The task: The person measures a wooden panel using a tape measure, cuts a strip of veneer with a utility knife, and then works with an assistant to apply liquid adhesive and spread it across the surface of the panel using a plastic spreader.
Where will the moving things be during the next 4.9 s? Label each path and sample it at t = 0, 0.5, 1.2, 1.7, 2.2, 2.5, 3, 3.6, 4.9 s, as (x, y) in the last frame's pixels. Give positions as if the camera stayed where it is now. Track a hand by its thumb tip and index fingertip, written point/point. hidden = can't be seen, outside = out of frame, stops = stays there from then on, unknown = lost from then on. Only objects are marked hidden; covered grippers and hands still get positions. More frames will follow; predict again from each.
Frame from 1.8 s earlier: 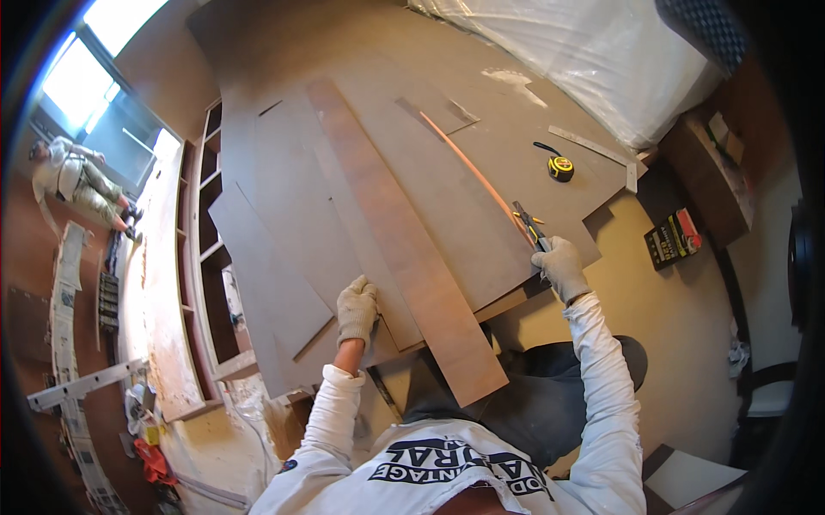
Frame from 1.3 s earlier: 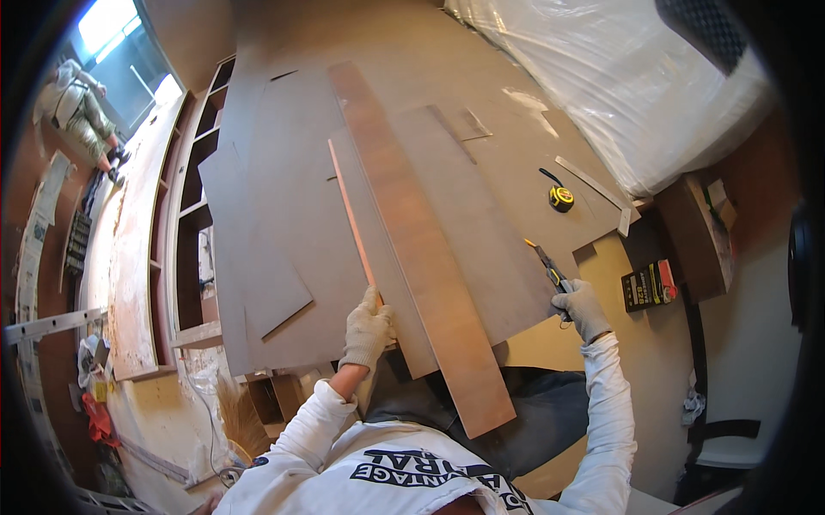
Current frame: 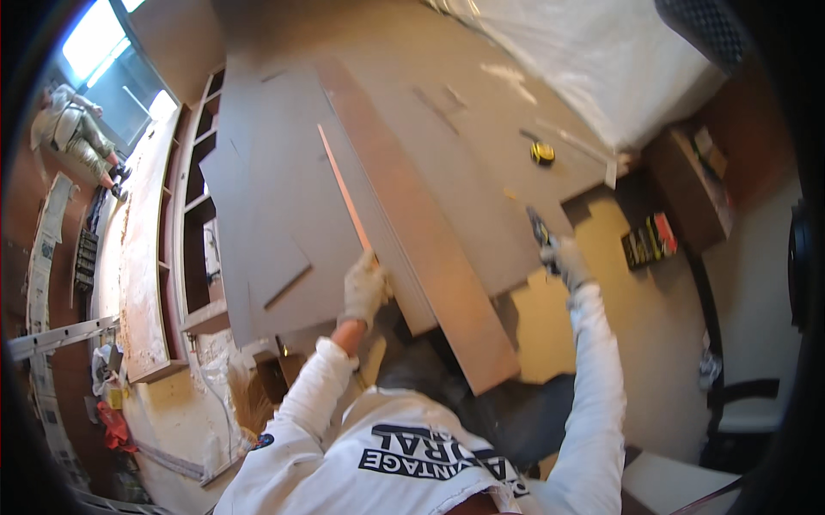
utility knife: (540, 232) (541, 233) (584, 224) (433, 140) (376, 114) (372, 115) (409, 149) (467, 166) (455, 181)
gray-backed veneer sheet: (458, 206) (463, 217) (410, 271) (399, 238) stops
left hand: (382, 270)/(383, 252) (376, 268)/(359, 247) (387, 240)/(381, 228) (383, 146)/(373, 143) stops
right hand: (538, 251)/(543, 251) (535, 251)/(538, 251) (577, 243)/(583, 244) (442, 155)/(439, 143) (384, 122)/(379, 117) (379, 123)/(375, 120) (418, 165)/(412, 158) (484, 193)/(473, 180) (467, 191)/(454, 179)

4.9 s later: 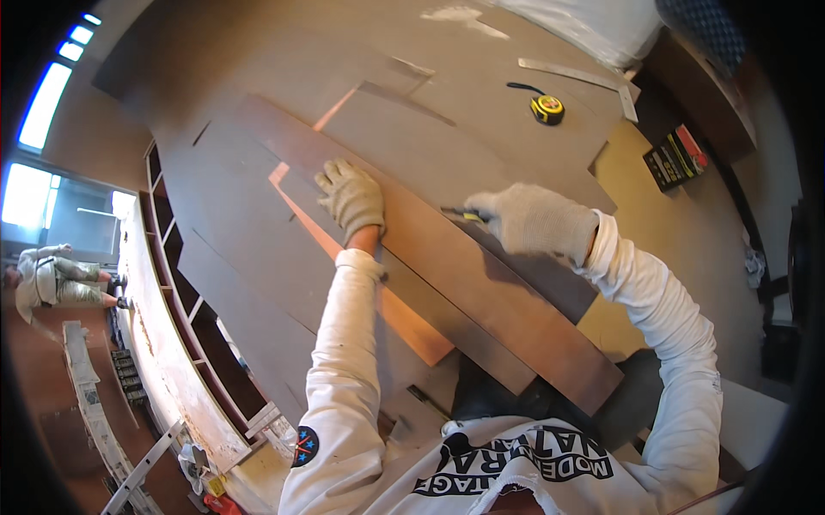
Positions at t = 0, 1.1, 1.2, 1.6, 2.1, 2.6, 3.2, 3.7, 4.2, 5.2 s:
utility knife: (469, 215) (327, 134) (335, 137) (451, 224) (488, 96) (510, 111) stops
gray-backed veneer piece: hidden hidden hidden hidden hidden (470, 175) (450, 165) (469, 120) (442, 278) (285, 277)
left hand: (356, 171)/(339, 164) (360, 176)/(341, 167) (362, 175)/(346, 167) (353, 173)/(339, 166) (354, 173)/(339, 165) (355, 175)/(337, 164) (357, 175)/(340, 164) (357, 172)/(340, 159) (390, 267)/(406, 251) (253, 267)/(249, 264)
right hand: (486, 214)/(462, 199) (339, 140)/(332, 136) (351, 148)/(339, 141) (480, 237)/(458, 219) (524, 124)/(505, 103) (488, 163)/(501, 152) (506, 151)/(519, 149) (479, 64)/(491, 72) (464, 187)/(467, 191) (577, 344)/(573, 335)

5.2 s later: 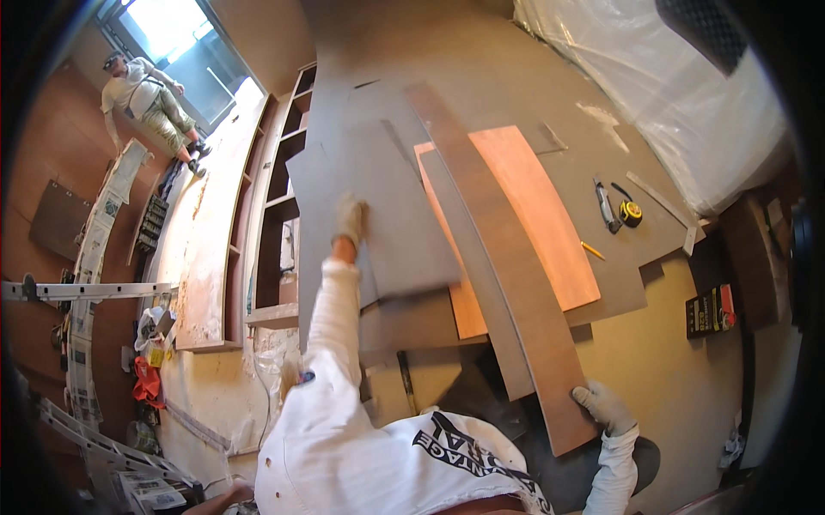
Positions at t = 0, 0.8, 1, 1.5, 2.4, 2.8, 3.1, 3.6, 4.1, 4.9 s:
long narrow brown wooden strip: (509, 251) (548, 227) (575, 212) (564, 222) (595, 202) (593, 363) (564, 378) (508, 354) (484, 352) (471, 347)
gray-backed veneer sheet: (474, 264) (507, 261) (505, 260) (502, 257) (332, 242) (505, 208) (507, 225) (489, 209) (484, 215) (480, 220)
gray-backed veneer piece: (400, 212) (379, 164) stops
left hand: (366, 198)/(363, 195) (527, 326)/(517, 288) (536, 356)/(529, 310) (526, 408)/(547, 355) (330, 351)/(312, 336) (542, 339)/(557, 318) (521, 344)/(544, 334) (484, 317)/(500, 305) (475, 308)/(489, 299) (450, 311)/(443, 280)
right hand: (577, 390)/(574, 389) (650, 339)/(636, 346) (676, 309)/(672, 326) (653, 320)/(657, 346) (686, 275)/(682, 294) (618, 352)/(617, 374) (590, 366)/(587, 387) (532, 331)/(525, 354) (513, 330)/(506, 349) (506, 324)/(497, 336)

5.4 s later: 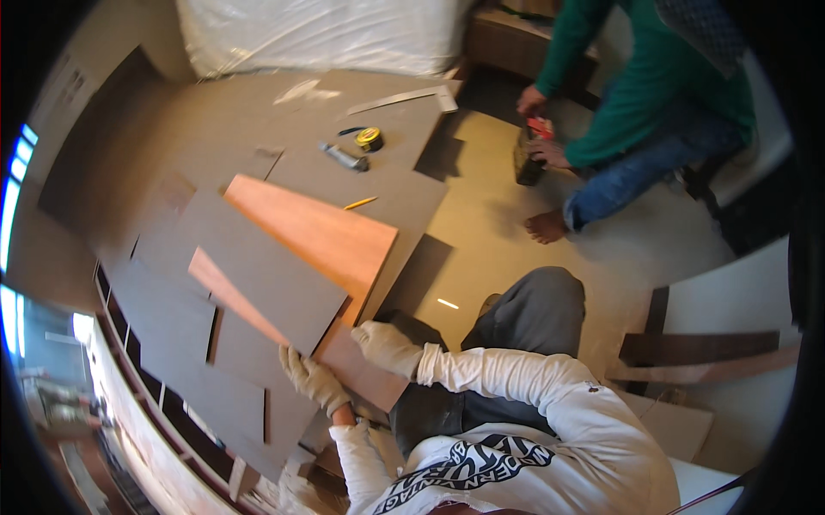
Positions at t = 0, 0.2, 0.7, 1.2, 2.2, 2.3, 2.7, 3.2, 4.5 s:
long narrow brown wooden strip: (355, 364) (360, 359) (286, 304) (286, 304) (286, 304) (286, 304) (286, 304) (286, 304) (276, 292)
gray-backed veneer sheet: (268, 277) (271, 276) (268, 275) (372, 146) (464, 98) (459, 93) (397, 176) (401, 200) (293, 262)
gray-backed veneer piece: (206, 386) (206, 386) (206, 386) (206, 386) (206, 402) (200, 401) (199, 322) (283, 259) (220, 382)
left hand: (302, 357)/(292, 345) (304, 356)/(292, 346) (300, 353)/(292, 340) (243, 390)/(220, 408) (217, 402)/(202, 418) (198, 404)/(195, 410) (224, 371)/(221, 363) (282, 256)/(278, 245) (260, 406)/(251, 392)
right hand: (353, 329)/(363, 338) (355, 327)/(366, 332) (326, 299)/(331, 272) (486, 159)/(478, 146) (475, 171)/(484, 191) (477, 158)/(480, 170) (412, 207)/(410, 222) (447, 218)/(446, 189) (364, 347)/(367, 357)

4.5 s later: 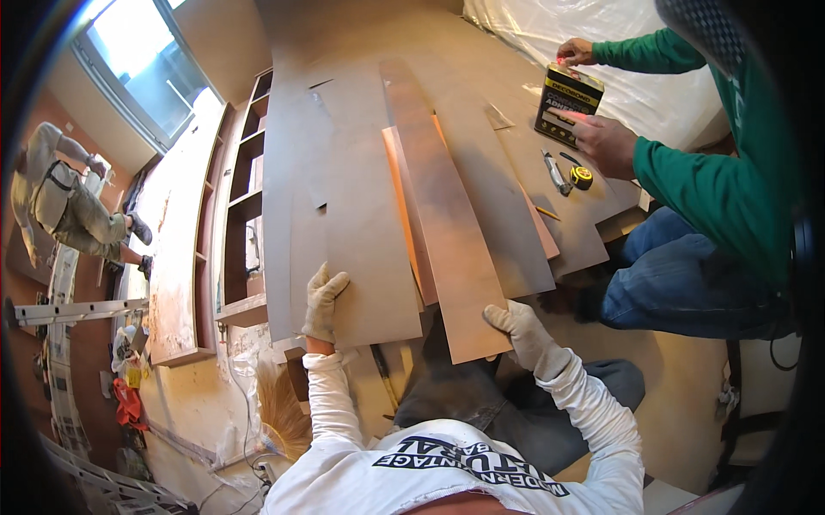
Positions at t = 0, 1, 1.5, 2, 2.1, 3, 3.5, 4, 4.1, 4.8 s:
long narrow brown wooden strip: (446, 212) (433, 358) (398, 210) (392, 221) (391, 221) (344, 214) (340, 280) stops
gray-backed veneer piece: (365, 225) (388, 209) (444, 212) (429, 217) stops
long gray-backed veneer strip: (277, 219) (277, 219) (277, 219) (277, 219) (277, 219) (277, 219) (268, 202) (281, 232) (284, 232) (285, 201)
left hand: (347, 275)/(349, 259) (377, 270)/(377, 251) (437, 253)/(427, 245) (386, 228)/(380, 241) (390, 227)/(385, 244) (326, 215)/(325, 227) (302, 229)/(294, 226) (375, 332)/(358, 316) (377, 332)/(359, 317) (347, 283)/(335, 259)
right hand: (489, 306)/(475, 316) (442, 335)/(439, 337) (434, 334)/(433, 335) (422, 323)/(417, 334) (421, 321)/(424, 335) (372, 291)/(395, 290) (387, 378)/(386, 363) (472, 373)/(468, 361) (468, 372)/(464, 358) (458, 375)/(456, 361)

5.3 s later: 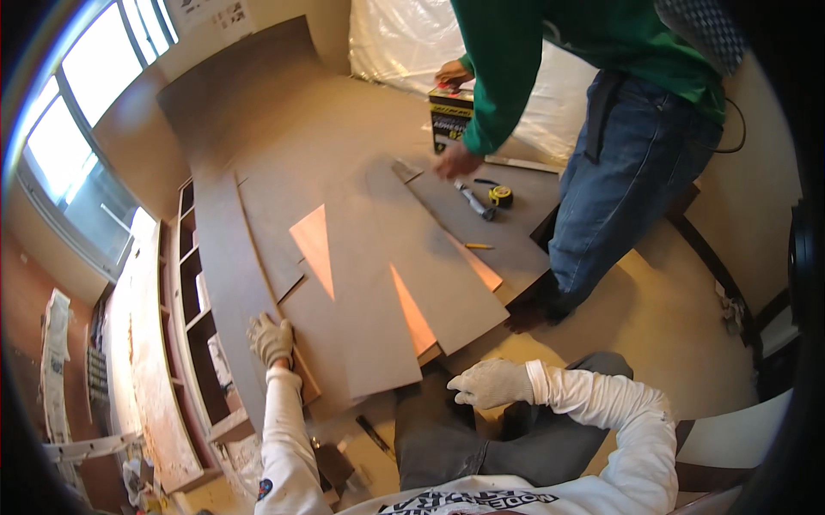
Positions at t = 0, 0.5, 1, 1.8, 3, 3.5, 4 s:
long gray-backed veneer strip: (232, 270) (229, 252) (209, 270) (205, 277) (203, 278) (209, 270) (214, 268)
right hand: (459, 400)/(462, 390) (463, 437)/(468, 425) (391, 164)/(405, 167) (432, 135)/(442, 192) (495, 386)/(507, 398) (487, 400)/(494, 409) (496, 390)/(513, 385)

